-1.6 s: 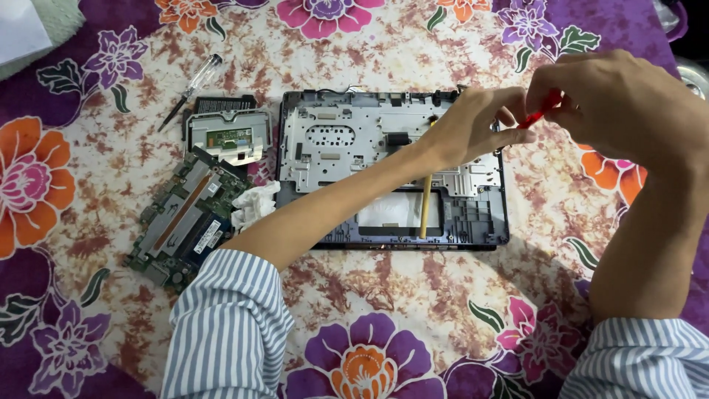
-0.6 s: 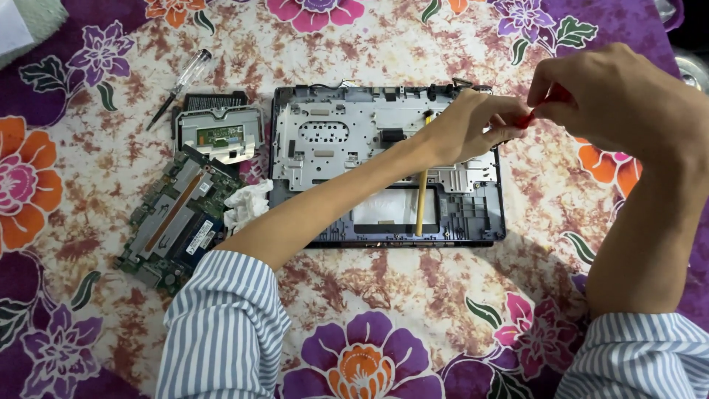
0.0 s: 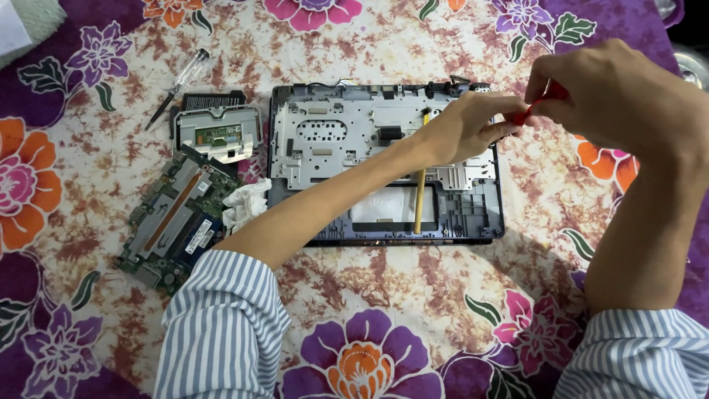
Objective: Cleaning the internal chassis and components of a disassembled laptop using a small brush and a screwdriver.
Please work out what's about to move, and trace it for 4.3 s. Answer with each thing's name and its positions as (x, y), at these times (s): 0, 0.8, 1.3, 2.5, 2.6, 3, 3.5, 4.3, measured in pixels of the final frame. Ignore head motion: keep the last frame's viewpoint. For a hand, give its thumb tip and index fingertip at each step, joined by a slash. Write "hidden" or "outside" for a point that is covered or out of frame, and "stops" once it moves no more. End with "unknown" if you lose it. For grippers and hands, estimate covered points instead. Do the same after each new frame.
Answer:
left hand: (511, 130)/(530, 129) (510, 136)/(534, 128) (514, 133)/(537, 126) (513, 134)/(525, 129) (521, 141)/(522, 138) (516, 131)/(529, 126) (513, 110)/(531, 123) (517, 130)/(535, 119)
right hand: (542, 104)/(538, 104) (540, 106)/(539, 105) (540, 106)/(542, 107) (537, 115)/(523, 122) (534, 121)/(528, 128) (551, 99)/(547, 103) (548, 98)/(552, 104) (541, 102)/(560, 115)

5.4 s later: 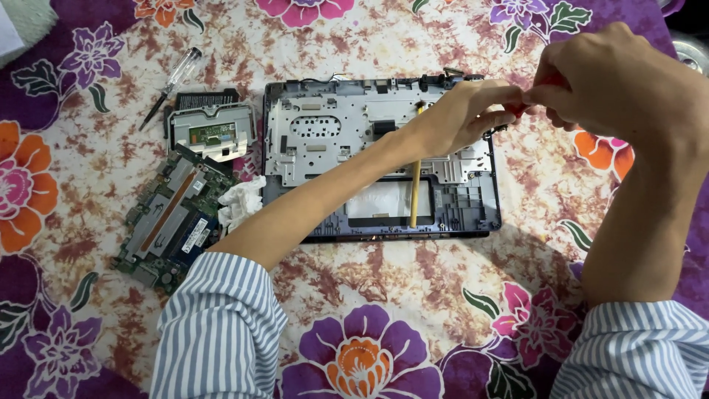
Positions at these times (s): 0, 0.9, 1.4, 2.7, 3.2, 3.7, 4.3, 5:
red screwdriver: (520, 107) (521, 108) (519, 109) (523, 103) (521, 106) (522, 94) (503, 84) (389, 95)
left hand: (505, 117)/(531, 107) (509, 119)/(533, 111) (508, 118)/(531, 108) (517, 120)/(524, 120) (524, 125)/(531, 108) (483, 127)/(506, 102) (449, 109)/(450, 74) (391, 120)/(398, 90)
right hand: (541, 90)/(562, 112) (541, 95)/(560, 108) (536, 94)/(560, 109) (537, 92)/(527, 84) (535, 92)/(534, 93) (551, 74)/(539, 69) (520, 64)/(530, 59) (420, 94)/(422, 50)

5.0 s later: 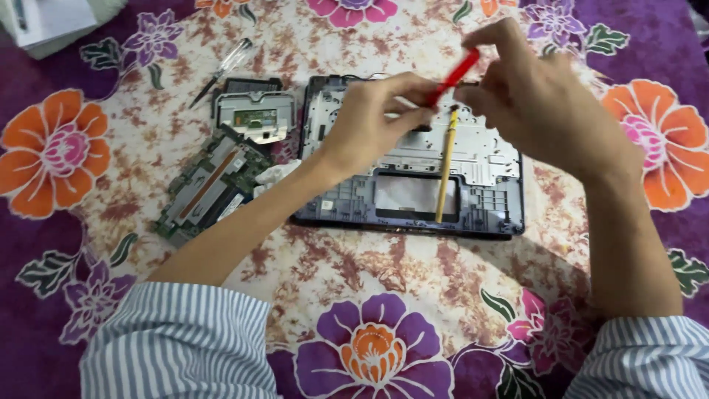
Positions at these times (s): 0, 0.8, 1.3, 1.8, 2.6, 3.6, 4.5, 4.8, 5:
red screwdriver: (440, 90) (250, 136) (257, 113) (256, 116) stops
small yellow-handled brush: (446, 163) (448, 167) (488, 177) (498, 169) (495, 175) (440, 164) (377, 158) (369, 167) (369, 162)
silver metal keyboard backing plate: (412, 142) (412, 142) (412, 142) (412, 142) (415, 120) (405, 112) (403, 111) stops
left hand: (434, 118)/(444, 89) (255, 158)/(251, 146) (246, 128)/(251, 112) (304, 136)/(312, 117) (343, 140)/(351, 126) (348, 130)/(334, 107) (345, 137)/(320, 114) stops
right hand: (466, 93)/(473, 52) (482, 184)/(438, 168) (483, 164)/(485, 177) (489, 159)/(482, 160) (485, 186)/(470, 179) (412, 153)/(406, 149) (367, 150)/(366, 147) (363, 160)/(359, 166) (365, 155)/(364, 156)

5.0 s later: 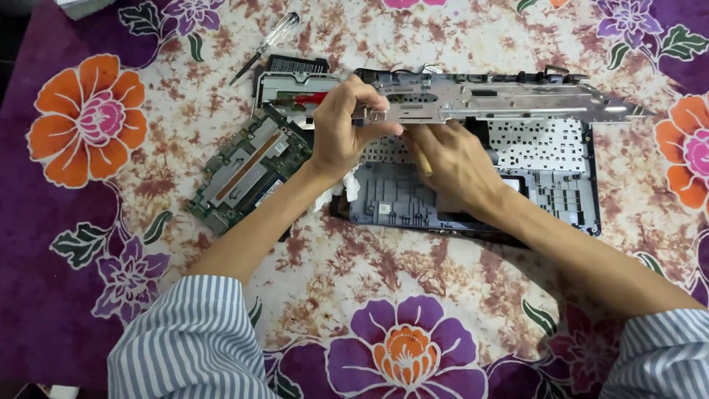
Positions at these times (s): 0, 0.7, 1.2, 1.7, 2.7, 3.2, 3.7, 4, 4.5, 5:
small yellow-handled brush: (420, 154) (401, 167) (413, 160) (415, 155) (463, 160) (491, 142) (473, 161) (416, 179) (419, 180) (423, 168)
left hand: (405, 130)/(379, 103) (403, 127)/(379, 107) (404, 127)/(381, 106) (402, 127)/(380, 109) (401, 127)/(380, 111) (397, 128)/(380, 109) (395, 129)/(379, 109) (401, 127)/(380, 112) stops
right hand: (418, 147)/(416, 147) (396, 155)/(398, 156) (402, 155)/(400, 152) (397, 152)/(396, 159) (438, 162)/(437, 177) (474, 147)/(462, 147) (457, 162)/(439, 150) (424, 160)/(412, 151) (424, 153)/(421, 137) (425, 146)/(425, 138)

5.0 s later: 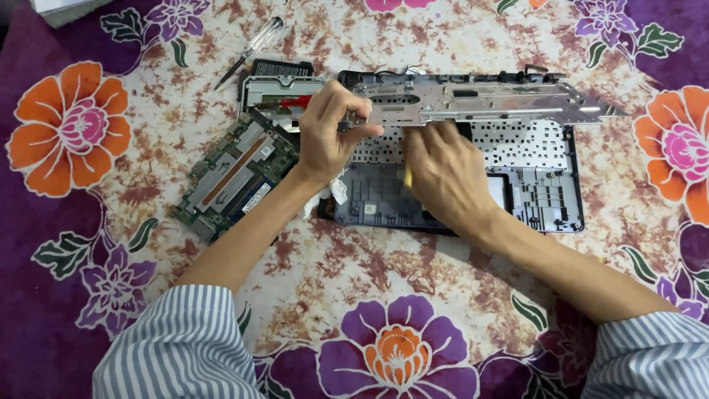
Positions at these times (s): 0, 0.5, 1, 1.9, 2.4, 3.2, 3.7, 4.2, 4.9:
small yellow-handled brush: (408, 167) (410, 166) (423, 160) (499, 160) (533, 161) (552, 156) (534, 153) (539, 154) (546, 158)
right hand: (409, 145)/(409, 138) (414, 145)/(414, 143) (420, 150)/(424, 156) (479, 157)/(462, 147) (512, 152)/(492, 137) (536, 149)/(510, 145) (517, 138)/(517, 140) (523, 141)/(520, 135) (540, 158)/(533, 145)

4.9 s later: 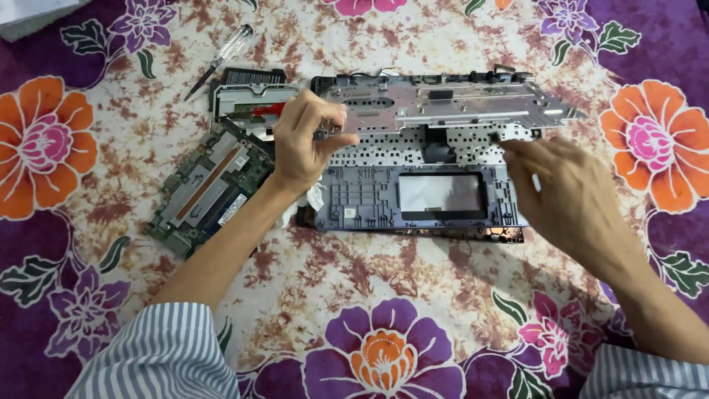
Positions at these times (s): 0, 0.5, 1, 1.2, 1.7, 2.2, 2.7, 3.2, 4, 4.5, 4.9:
small yellow-handled brush: (516, 157) (527, 169) (538, 163) (523, 154) (565, 159) (532, 164) (543, 167) (574, 166) (579, 164) (592, 163) (575, 171)
silver metal keyboard backing plate: (428, 105) (431, 103) (432, 101) (433, 100) (436, 104) (434, 105) (434, 104) (432, 101) (431, 103) (438, 124) (435, 116)
dark gray laptop palmrest chassis with keyboard: (428, 160) (428, 160) (428, 160) (428, 160) (428, 160) (428, 160) (428, 160) (428, 160) (428, 160) (433, 182) (431, 173)
left hand: (354, 139)/(338, 123) (353, 138)/(338, 121) (353, 139)/(338, 121) (353, 138)/(338, 121) (357, 138)/(339, 123) (354, 139)/(336, 125) (359, 139)/(339, 126) (356, 140)/(338, 121) (355, 139)/(336, 124) (347, 166)/(336, 144) (353, 148)/(340, 132)
right hand: (511, 157)/(503, 144) (512, 171)/(500, 155) (526, 162)/(516, 138) (528, 163)/(508, 147) (535, 154)/(527, 146) (518, 152)/(524, 155) (521, 148)/(517, 150) (555, 152)/(541, 160) (566, 152)/(539, 162) (577, 149)/(556, 161) (558, 162)/(544, 166)

